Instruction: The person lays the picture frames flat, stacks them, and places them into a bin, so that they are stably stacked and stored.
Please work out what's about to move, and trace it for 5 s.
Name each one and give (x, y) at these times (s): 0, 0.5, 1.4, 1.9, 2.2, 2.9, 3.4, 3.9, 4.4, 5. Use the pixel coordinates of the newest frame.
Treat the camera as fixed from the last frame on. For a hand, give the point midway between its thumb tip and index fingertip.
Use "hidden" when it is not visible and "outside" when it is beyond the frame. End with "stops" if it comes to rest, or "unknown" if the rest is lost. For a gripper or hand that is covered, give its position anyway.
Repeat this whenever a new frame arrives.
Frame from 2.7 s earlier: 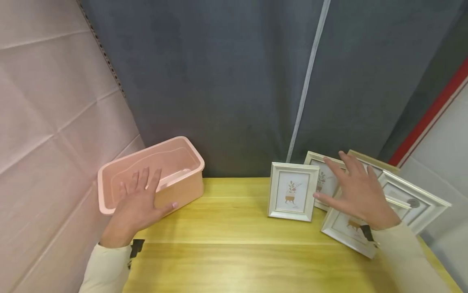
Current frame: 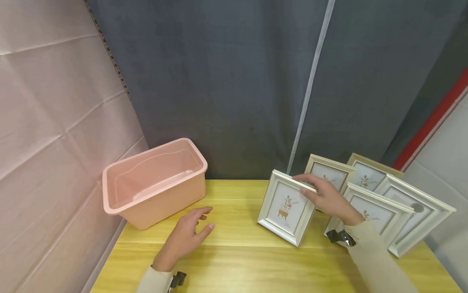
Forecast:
white picture frame with deer print: (287, 207) (273, 217) (264, 231) (263, 233) (264, 233) (264, 233) (263, 231) (262, 231) (259, 230) (257, 228)
left hand: (212, 219) (237, 215) (245, 224) (241, 230) (240, 230) (238, 233) (237, 233) (231, 226) stops
right hand: (297, 185) (288, 192) (282, 202) (285, 206) (288, 209) (290, 213) (289, 216) (286, 225) (282, 224) (281, 224)

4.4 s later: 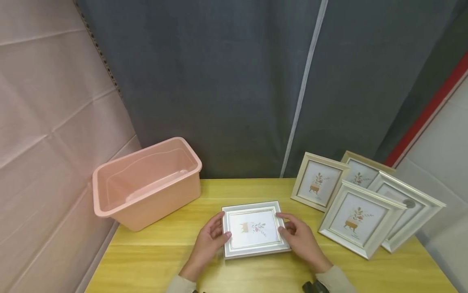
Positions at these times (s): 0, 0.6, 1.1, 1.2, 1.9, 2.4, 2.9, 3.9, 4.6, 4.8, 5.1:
right hand: (278, 223) (276, 223) (276, 225) (277, 225) (277, 227) (278, 226) (285, 218) (310, 209) (359, 203) (377, 202) (389, 203)

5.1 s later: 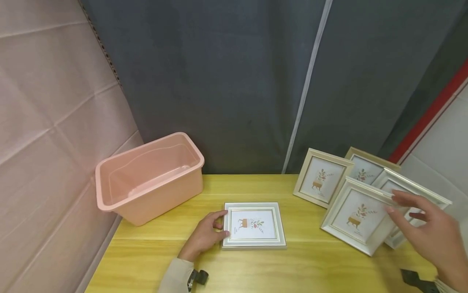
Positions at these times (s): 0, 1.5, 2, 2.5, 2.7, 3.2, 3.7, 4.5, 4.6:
white picture frame with deer print: (363, 216) (354, 219) (351, 221) (342, 216) (335, 214) (316, 216) (291, 229) (275, 236) (274, 234)
left hand: (228, 224) (228, 224) (228, 224) (227, 224) (225, 221) (238, 211) (255, 215) (252, 225) (250, 224)
right hand: (393, 201) (375, 207) (372, 207) (365, 201) (361, 200) (344, 202) (315, 211) (298, 215) (298, 213)

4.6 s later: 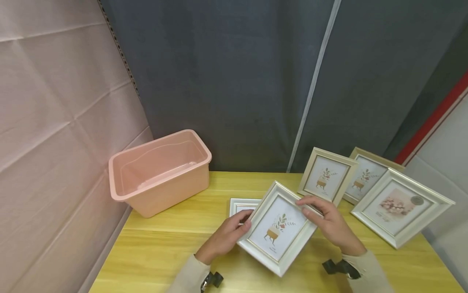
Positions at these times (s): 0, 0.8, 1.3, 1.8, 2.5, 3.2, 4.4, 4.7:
white picture frame with deer print: (278, 228) (271, 214) (268, 209) (264, 212) (257, 216) stops
left hand: (255, 218) (244, 212) (243, 215) (234, 209) (229, 206) (230, 207) (233, 211) (233, 211)
right hand: (302, 209) (297, 198) (297, 200) (290, 205) (281, 209) (283, 211) (288, 206) (294, 199)

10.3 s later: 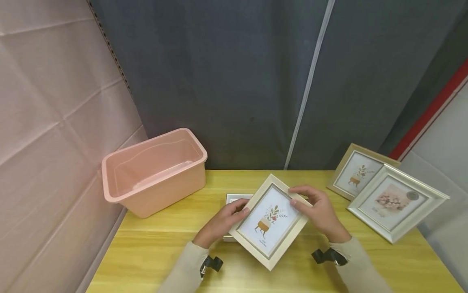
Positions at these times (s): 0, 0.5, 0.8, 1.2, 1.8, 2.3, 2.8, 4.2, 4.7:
light wood picture frame with deer print: (271, 221) (267, 217) (264, 215) (262, 209) (260, 207) (257, 205) (255, 208) (255, 212) (255, 213)
left hand: (253, 207) (247, 209) (242, 210) (237, 213) (230, 207) (227, 201) (228, 199) (228, 203) (229, 204)
right hand: (292, 198) (290, 196) (287, 196) (287, 195) (286, 199) (283, 203) (281, 206) (279, 210) (289, 204)

